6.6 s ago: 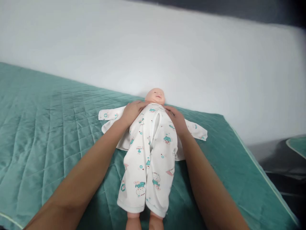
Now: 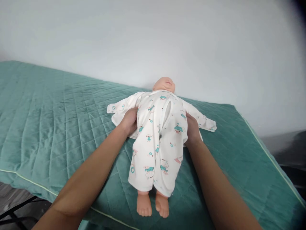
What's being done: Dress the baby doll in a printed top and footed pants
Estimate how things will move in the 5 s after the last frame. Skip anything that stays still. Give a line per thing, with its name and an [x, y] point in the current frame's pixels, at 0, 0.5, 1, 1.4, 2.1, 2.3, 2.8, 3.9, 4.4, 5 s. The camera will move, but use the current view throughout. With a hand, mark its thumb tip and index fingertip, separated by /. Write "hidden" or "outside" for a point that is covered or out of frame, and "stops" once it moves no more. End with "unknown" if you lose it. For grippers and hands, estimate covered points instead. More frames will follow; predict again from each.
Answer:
white printed baby top: [161, 101] [159, 107] [159, 107] [159, 107] [159, 107] [159, 107] [159, 107] [158, 110] stops
white printed baby pants: [158, 141] [158, 139] [156, 143] [157, 144] [157, 155] [156, 148] [151, 162] [154, 158] stops
left hand: [146, 107]/[149, 106] [138, 114]/[141, 108] [133, 183]/[139, 177] [134, 185]/[136, 186] [144, 214]/[153, 205] [152, 193]/[161, 185] [147, 202]/[149, 204] [140, 136]/[143, 131] [128, 134]/[129, 133] [127, 118]/[128, 117]
right hand: [179, 113]/[176, 114] [181, 118]/[180, 110] [154, 203]/[152, 190] [149, 185]/[146, 182] [173, 197]/[173, 188] [169, 190]/[167, 187] [172, 215]/[171, 219] [178, 157]/[172, 157] [189, 151]/[184, 148] [200, 131]/[200, 133]

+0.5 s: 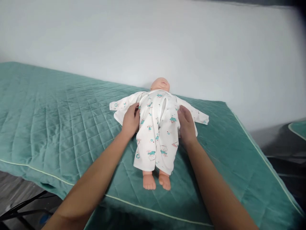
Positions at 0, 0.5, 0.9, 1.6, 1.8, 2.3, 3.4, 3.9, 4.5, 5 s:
white printed baby top: [159, 100] [159, 100] [159, 100] [159, 100] [159, 100] [159, 100] [157, 107] [157, 109] [159, 107] [157, 119]
white printed baby pants: [157, 132] [156, 134] [157, 134] [158, 142] [156, 137] [153, 146] stops
left hand: [139, 110]/[141, 105] [137, 170]/[142, 164] [138, 170]/[140, 171] [148, 190]/[156, 182] [155, 175]/[162, 169] [151, 181]/[153, 183] [141, 130]/[143, 126] [130, 129]/[131, 128] [131, 112]/[132, 111] [155, 94]/[155, 93]
right hand: [177, 112]/[177, 105] [157, 183]/[154, 173] [151, 170]/[149, 168] [172, 179]/[172, 171] [169, 173]/[167, 171] [171, 189]/[171, 192] [176, 147]/[170, 147] [185, 142]/[181, 139] [193, 121]/[194, 123] [167, 95]/[171, 98]

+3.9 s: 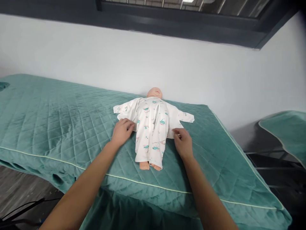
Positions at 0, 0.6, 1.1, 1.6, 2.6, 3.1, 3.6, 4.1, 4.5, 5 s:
white printed baby top: [153, 110] [155, 107] [154, 118] [153, 120] [154, 122] [154, 123] [153, 122] [153, 122] [153, 122] [153, 119]
left hand: [132, 125]/[133, 126] [135, 108]/[135, 108] [151, 97]/[151, 97] [155, 93]/[154, 95] [156, 96]/[156, 97] [154, 100]/[156, 94] [155, 99]/[158, 100] [154, 99]/[158, 100] [154, 98]/[157, 99] [154, 99]/[153, 102]
right hand: [176, 133]/[173, 132] [178, 113]/[179, 116] [160, 98]/[163, 100] [161, 95]/[161, 99] [156, 99]/[157, 99] [156, 101]/[157, 100] [159, 97]/[157, 101] [159, 96]/[158, 102] [160, 96]/[157, 101] [157, 102]/[159, 105]

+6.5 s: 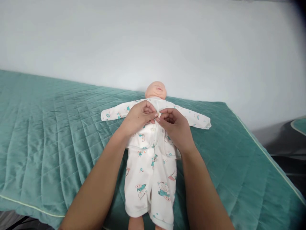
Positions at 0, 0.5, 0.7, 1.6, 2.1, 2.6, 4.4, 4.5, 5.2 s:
left hand: [160, 113]/[156, 112] [158, 113]/[157, 110] [157, 113]/[155, 110] [157, 127]/[152, 129] [160, 126]/[156, 126] [160, 128]/[155, 129] [114, 112]/[117, 100] [111, 113]/[113, 102] [126, 147]/[126, 150]
right hand: [157, 118]/[160, 113] [156, 121]/[157, 113] [155, 122]/[157, 113] [159, 122]/[168, 135] [158, 119]/[161, 134] [163, 114]/[161, 126] [190, 119]/[192, 113] [191, 121]/[194, 115] [172, 156]/[175, 146]

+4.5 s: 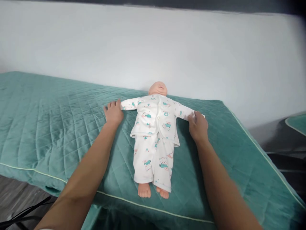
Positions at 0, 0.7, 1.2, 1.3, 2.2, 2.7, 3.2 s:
left hand: [119, 109]/[120, 99] [133, 136]/[133, 138] [131, 174]/[132, 172] [133, 181]/[134, 176] [146, 191]/[152, 180] [144, 179]/[147, 179] [136, 130]/[140, 127]
right hand: [190, 116]/[192, 111] [172, 142]/[175, 136] [163, 189]/[162, 177] [156, 192]/[152, 181] [169, 193]/[169, 182] [179, 193]/[175, 192] [177, 140]/[173, 136]

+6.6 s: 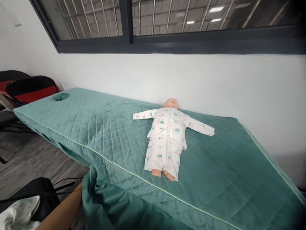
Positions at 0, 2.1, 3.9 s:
small white cloth: [18, 215] hidden [48, 183]

